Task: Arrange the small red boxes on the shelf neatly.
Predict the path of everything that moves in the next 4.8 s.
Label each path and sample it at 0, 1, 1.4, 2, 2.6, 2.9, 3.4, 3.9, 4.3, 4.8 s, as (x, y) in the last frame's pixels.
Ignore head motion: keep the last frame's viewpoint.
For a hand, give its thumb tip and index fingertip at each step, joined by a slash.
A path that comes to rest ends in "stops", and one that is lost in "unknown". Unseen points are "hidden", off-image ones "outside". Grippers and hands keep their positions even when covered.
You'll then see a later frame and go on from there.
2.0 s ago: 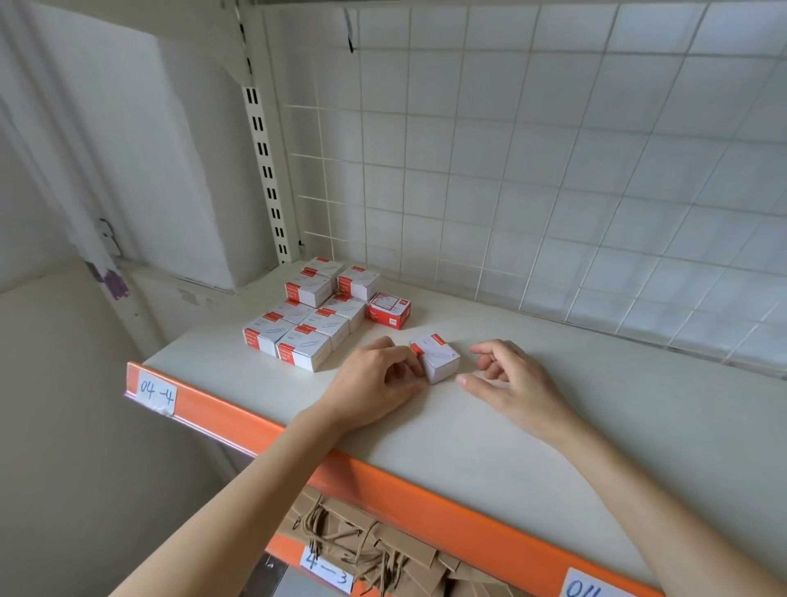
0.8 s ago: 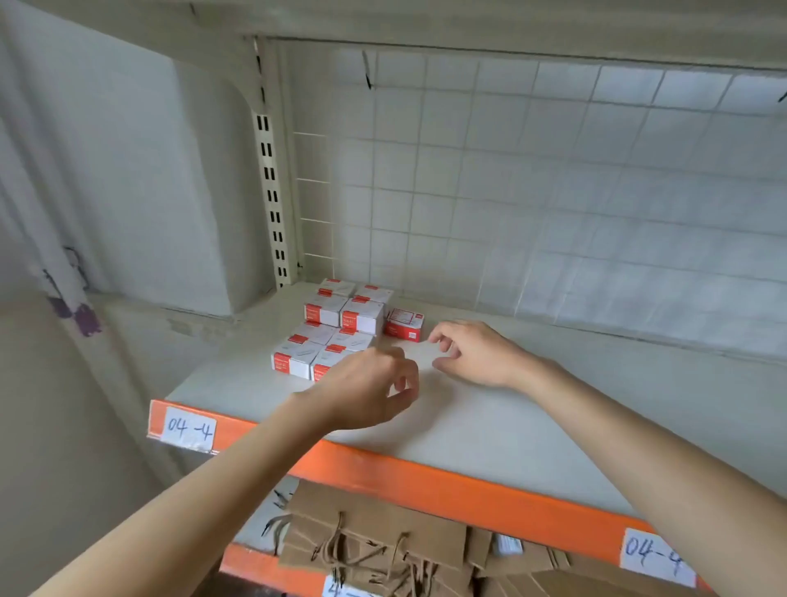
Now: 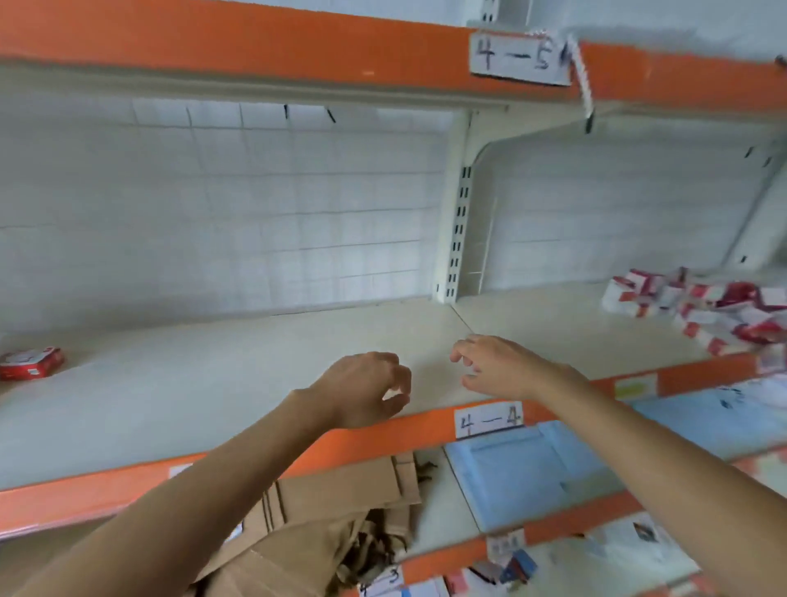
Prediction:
small red and white box: (619, 293) (619, 293) (618, 295) (567, 308) (308, 459) outside (72, 388) (113, 393) (99, 378) (94, 380)
left hand: (417, 388)/(417, 386) (604, 315)/(600, 317) (595, 307)/(589, 310) (576, 339)/(567, 341) (297, 546)/(293, 550) outside (8, 488)/(17, 490) (111, 416)/(95, 377) (68, 365)/(61, 399) (98, 392)/(68, 390)
right hand: (465, 375)/(454, 357) (639, 309)/(626, 294) (627, 293)/(622, 289) (570, 322)/(561, 301) (321, 494)/(302, 443) outside (59, 404)/(86, 369) (165, 386)/(143, 369) (155, 379)/(137, 362) (155, 383)/(136, 369)

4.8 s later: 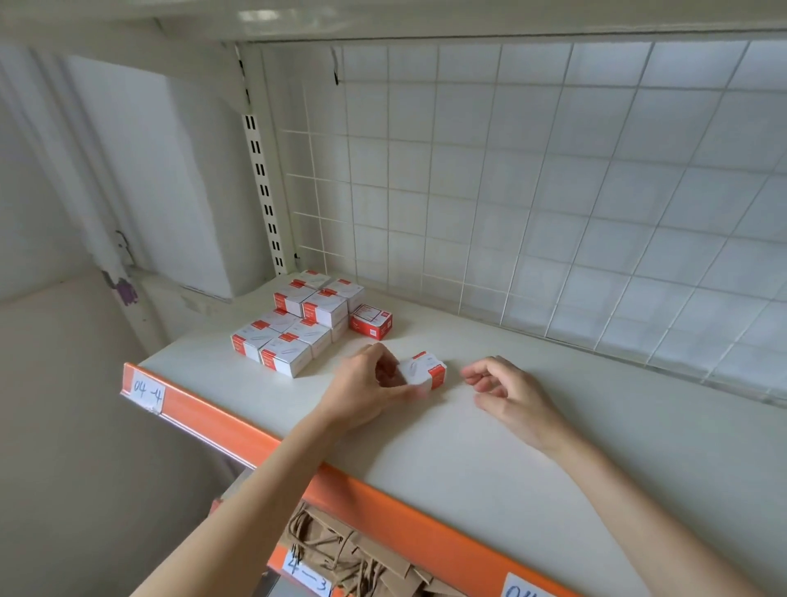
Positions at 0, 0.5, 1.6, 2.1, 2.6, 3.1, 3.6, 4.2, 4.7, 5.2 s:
small red and white box: (422, 372) (393, 371) (279, 314) stops
left hand: (424, 388)/(399, 370) (359, 404)/(365, 386) (353, 382)/(365, 369) outside unknown
right hand: (470, 399)/(461, 379) (390, 378)/(394, 359) (392, 350)/(383, 339) outside unknown

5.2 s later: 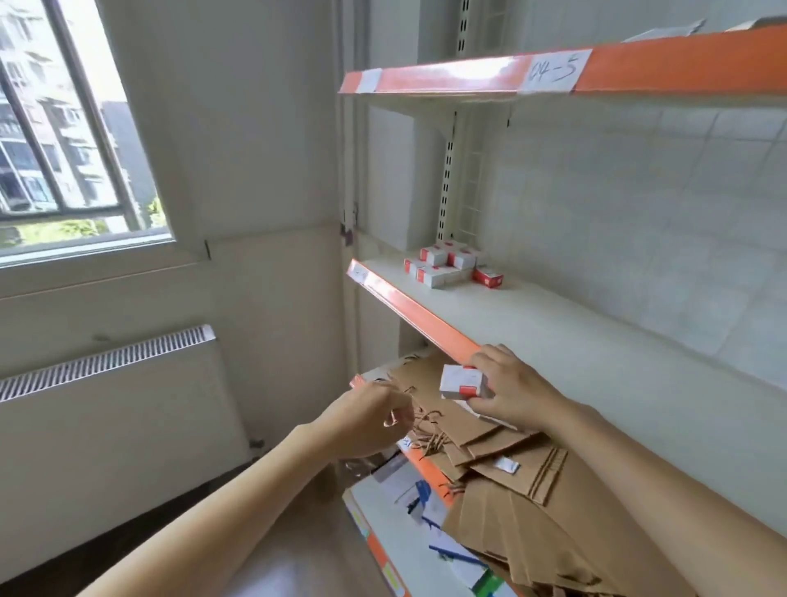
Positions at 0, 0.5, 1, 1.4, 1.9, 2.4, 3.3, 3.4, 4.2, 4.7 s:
small red and white box: (462, 382) (475, 301) (488, 303) (491, 300) (492, 300) (490, 294) (448, 261) stops
left hand: (409, 412)/(408, 417) (428, 312)/(430, 314) (495, 289)/(476, 304) (490, 298)/(491, 298) (477, 297)/(472, 300) (466, 307)/(482, 304) (446, 294)/(453, 299) (457, 297)/(464, 303) outside outside
right hand: (464, 390)/(461, 361) (472, 307)/(480, 293) (501, 312)/(497, 307) (520, 323)/(516, 311) (507, 314)/(514, 305) (482, 295)/(497, 291) (457, 269)/(465, 258) (469, 280)/(472, 276) outside outside

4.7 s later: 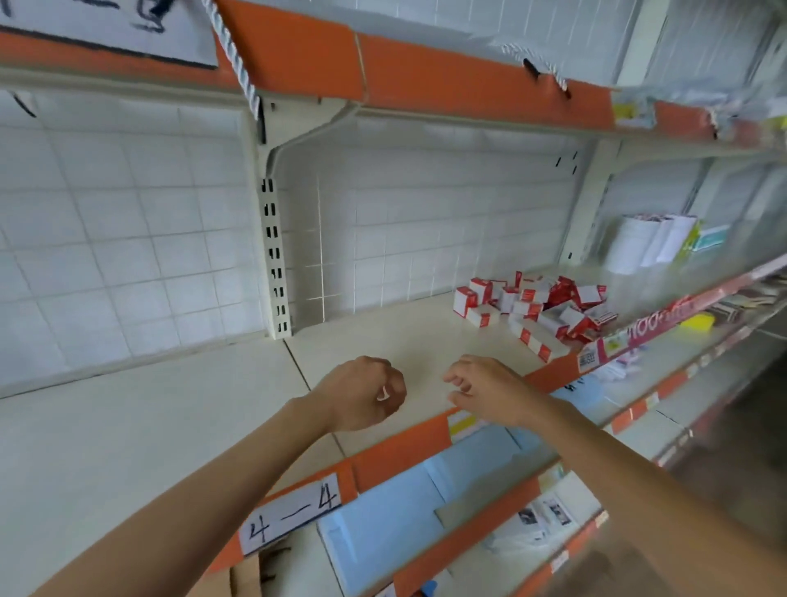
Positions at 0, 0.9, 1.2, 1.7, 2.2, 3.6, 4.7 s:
small red and white box: (483, 316) (480, 324) (450, 339) (122, 567) outside outside hidden
left hand: (399, 393)/(405, 397) (456, 350)/(454, 357) (427, 378)/(424, 381) outside unknown
right hand: (447, 389)/(440, 372) (478, 332)/(471, 317) (439, 356)/(439, 334) (120, 589)/(132, 530) outside outside outside

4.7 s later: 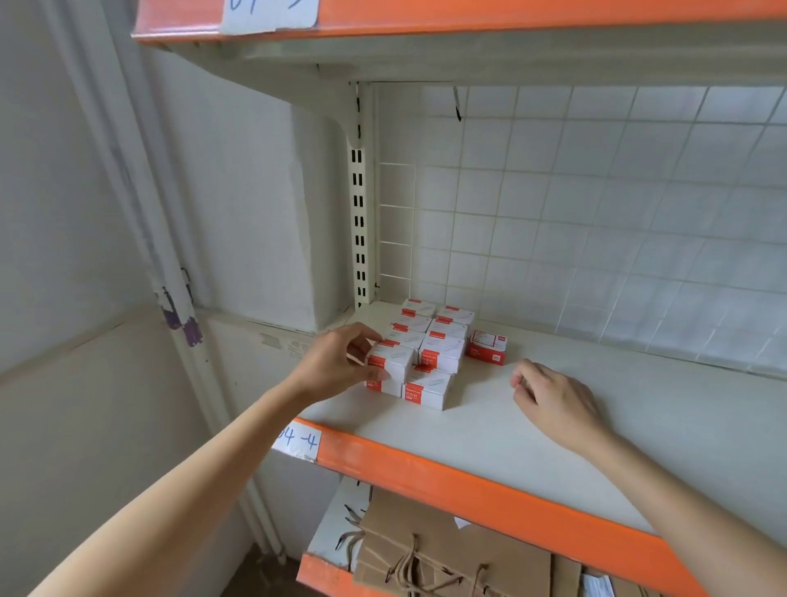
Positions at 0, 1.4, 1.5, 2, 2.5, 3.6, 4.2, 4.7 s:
small red and white box: hidden hidden hidden hidden hidden outside outside (646, 536)
left hand: (383, 375)/(382, 341) outside outside outside outside outside outside outside
right hand: (520, 382)/(518, 377) outside outside outside unknown

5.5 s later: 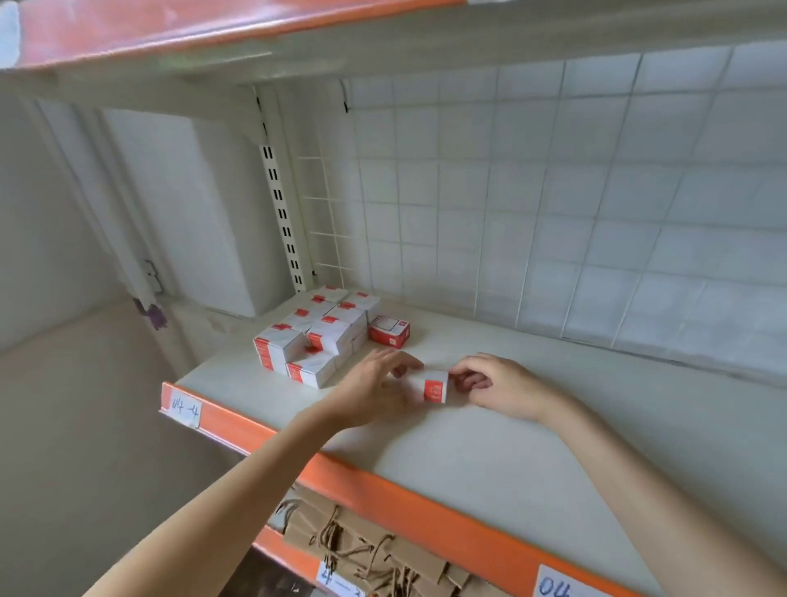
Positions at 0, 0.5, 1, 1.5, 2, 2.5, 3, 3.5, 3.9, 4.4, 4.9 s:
small red and white box: (427, 386) (414, 376) (416, 374) (429, 386) (373, 366) (307, 352) (309, 350) (309, 350) hidden hidden hidden
left hand: (414, 390)/(415, 368) (408, 344)/(390, 367) (414, 359)/(400, 364) (408, 375)/(406, 385) (331, 389)/(337, 392) (292, 389)/(292, 398) (325, 402)/(322, 408) (554, 469)/(553, 474) outside unknown
right hand: (472, 393)/(446, 377) (472, 384)/(456, 373) (471, 385)/(457, 377) (416, 395)/(434, 375) (366, 370)/(367, 342) (305, 374)/(316, 348) (370, 362)/(372, 347) (631, 485)/(624, 448) outside unknown

